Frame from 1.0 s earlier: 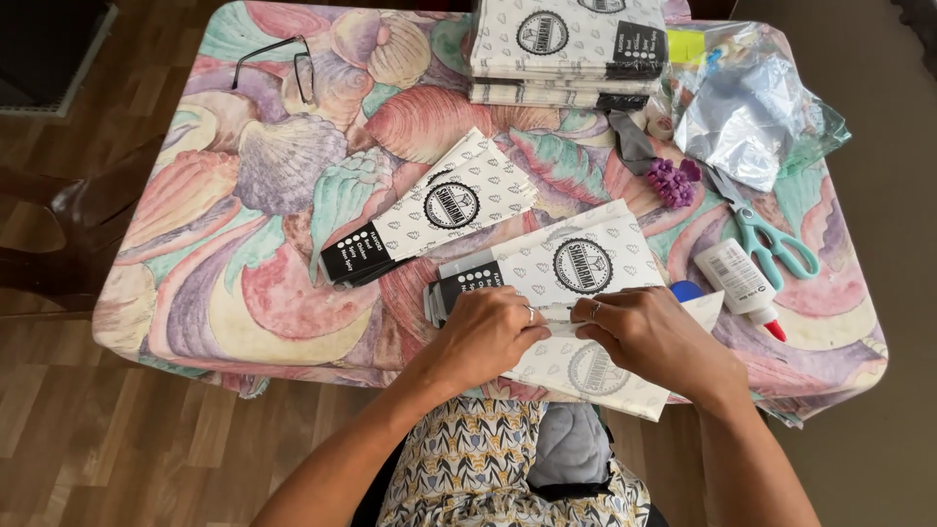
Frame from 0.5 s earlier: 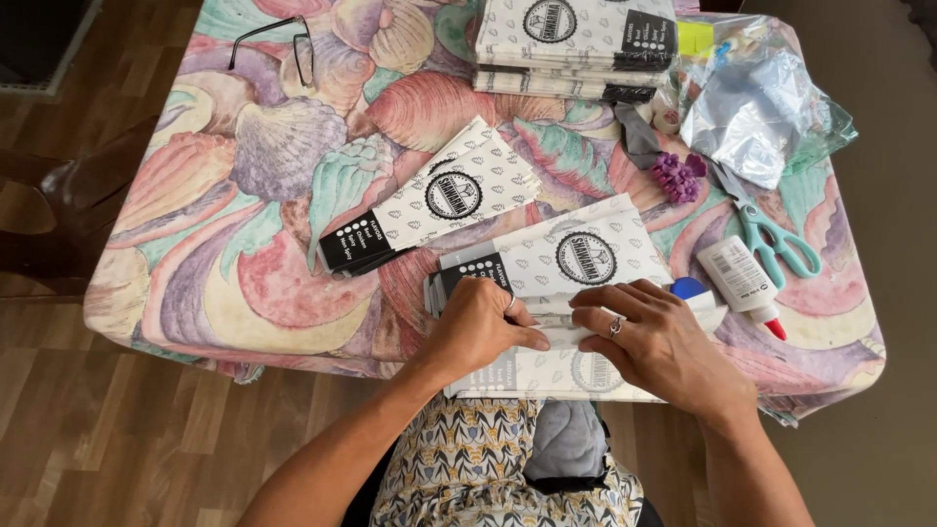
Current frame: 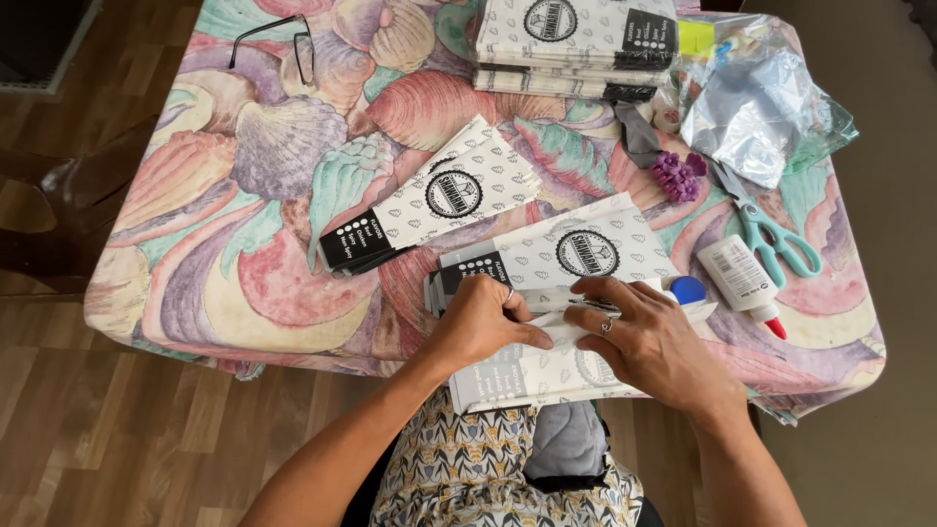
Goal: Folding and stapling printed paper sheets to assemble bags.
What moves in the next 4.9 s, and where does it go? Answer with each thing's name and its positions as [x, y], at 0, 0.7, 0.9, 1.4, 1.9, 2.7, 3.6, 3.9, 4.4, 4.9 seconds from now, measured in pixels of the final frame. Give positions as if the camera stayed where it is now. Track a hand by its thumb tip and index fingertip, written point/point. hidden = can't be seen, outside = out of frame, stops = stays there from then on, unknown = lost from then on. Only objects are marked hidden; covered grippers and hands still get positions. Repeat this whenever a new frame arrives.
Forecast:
printed white paper sheet with black end: [564, 362] [613, 444] [595, 478] [609, 400] [588, 356] [615, 444] [631, 443] [627, 347] [629, 372] [638, 399]
printed white paper sheet with black end: hidden [594, 232] [591, 248] [574, 266] [584, 254] stops
printed white paper sheet with black end: hidden hidden hidden hidden hidden [593, 322] [597, 169] [587, 79] [608, 141] [585, 231]
left hand: [547, 344]/[535, 328] [547, 200]/[521, 196] [543, 226]/[526, 227] [539, 307]/[530, 278] [568, 367]/[557, 351] [571, 303]/[555, 306] [553, 162]/[550, 157] [494, 33]/[483, 28] [526, 126]/[527, 122] [534, 250]/[520, 254]
right hand: [574, 336]/[565, 321] [654, 521]/[655, 491] [646, 486]/[655, 467] [635, 422]/[639, 406] [600, 365]/[602, 346] [628, 477]/[600, 433] [649, 477]/[638, 437] [631, 313]/[621, 204] [632, 359]/[580, 277] [641, 399]/[591, 314]

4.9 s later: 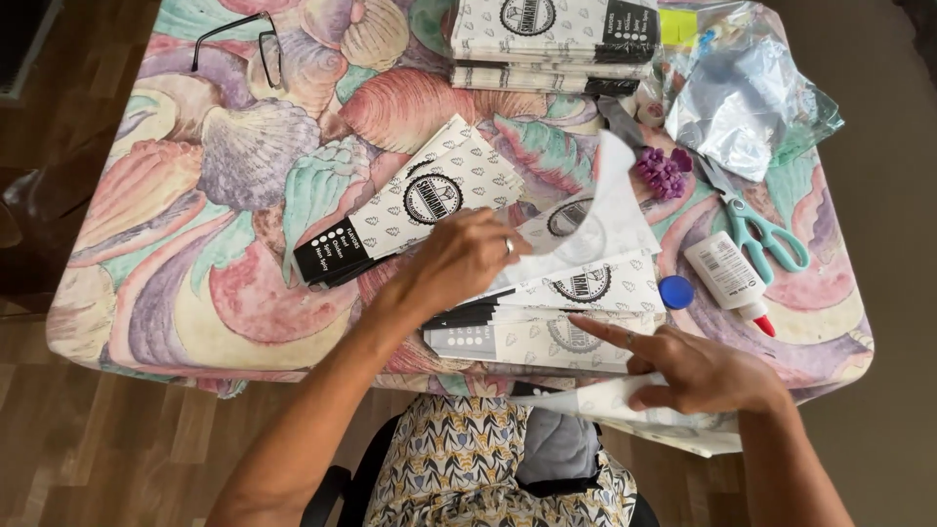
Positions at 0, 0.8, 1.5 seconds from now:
printed white paper sheet with black end: [630, 407] [745, 277] [715, 255]
printed white paper sheet with black end: [571, 234] [544, 272] [531, 269]
left hand: [519, 256]/[505, 260] [524, 331]/[519, 257] [467, 318]/[493, 241]
right hand: [633, 407]/[579, 320] [788, 242]/[805, 212] [591, 322]/[530, 227]

